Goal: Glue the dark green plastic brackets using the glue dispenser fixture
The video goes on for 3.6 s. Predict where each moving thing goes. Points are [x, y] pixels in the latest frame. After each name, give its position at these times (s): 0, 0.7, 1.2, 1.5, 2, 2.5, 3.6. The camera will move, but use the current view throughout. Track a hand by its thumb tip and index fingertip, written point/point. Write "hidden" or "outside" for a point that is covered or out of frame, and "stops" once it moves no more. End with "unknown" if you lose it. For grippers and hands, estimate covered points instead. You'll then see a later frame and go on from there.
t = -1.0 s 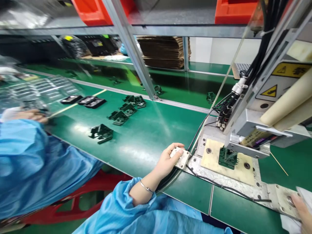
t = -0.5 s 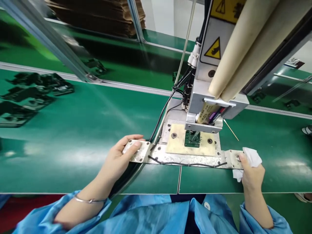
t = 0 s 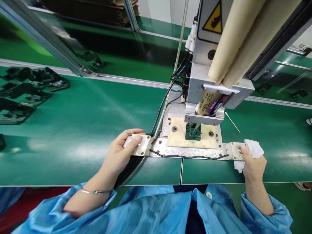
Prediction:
dark green plastic bracket: [193, 131] [193, 131] [193, 131] [193, 131] [193, 131] [190, 146] [199, 184]
white wiping cloth: [252, 151] [252, 152] [252, 151] [253, 151] [252, 151] [251, 151] [213, 203]
left hand: [142, 135]/[142, 131] [142, 134]/[142, 131] [142, 135]/[142, 131] [141, 135]/[142, 131] [188, 143]/[182, 112] [202, 138]/[191, 141] [195, 207]/[196, 188]
right hand: [240, 145]/[246, 144] [241, 145]/[245, 144] [241, 145]/[246, 144] [241, 145]/[246, 144] [240, 145]/[245, 144] [240, 145]/[244, 144] [205, 201]/[206, 209]

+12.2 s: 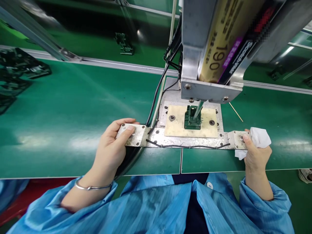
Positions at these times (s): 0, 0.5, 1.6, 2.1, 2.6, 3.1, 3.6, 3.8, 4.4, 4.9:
dark green plastic bracket: [193, 118] [193, 118] [148, 49] [161, 55] [161, 55] [161, 55] hidden hidden hidden hidden
dark green plastic bracket: [124, 44] [124, 44] [124, 44] [118, 39] [114, 36] [189, 133] [194, 117] [192, 119] stops
white wiping cloth: [258, 139] [265, 141] hidden hidden hidden [256, 140] stops
left hand: [134, 126]/[134, 122] [189, 132]/[185, 105] [149, 48]/[143, 39] [139, 34]/[124, 17] [132, 50]/[123, 42] [195, 130]/[191, 120] [194, 128]/[190, 108] [173, 123]/[166, 99] [138, 124]/[135, 120] [136, 124]/[135, 121]
right hand: [243, 135]/[249, 131] [252, 135]/[256, 135] unknown

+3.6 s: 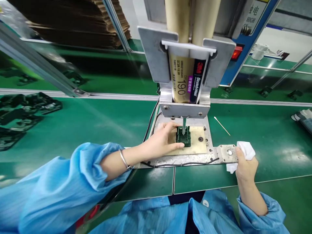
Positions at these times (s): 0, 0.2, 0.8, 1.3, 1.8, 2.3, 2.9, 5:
left hand: [184, 146]/[181, 128] [165, 143]/[160, 123] [135, 147]/[133, 143] stops

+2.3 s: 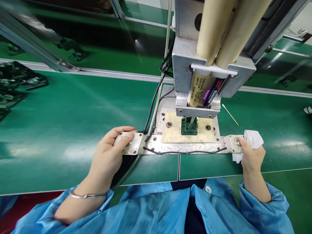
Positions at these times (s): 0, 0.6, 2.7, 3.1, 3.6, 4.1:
dark green plastic bracket: [189, 126] [189, 126] [189, 126] [190, 123] [172, 204] outside
white wiping cloth: [252, 140] [252, 140] [253, 141] [252, 141] [263, 164] [213, 216]
right hand: [239, 137]/[245, 135] [239, 137]/[245, 135] [240, 137]/[246, 135] [239, 138]/[244, 136] [248, 167]/[251, 158] outside

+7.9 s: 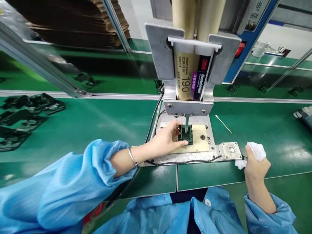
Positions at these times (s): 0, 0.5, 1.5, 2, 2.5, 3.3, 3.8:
white wiping cloth: [255, 152] [243, 146] stops
left hand: [188, 142]/[184, 127] [142, 144]/[141, 137] [137, 146]/[136, 143] stops
right hand: [246, 145]/[250, 145] [230, 144]/[237, 141] stops

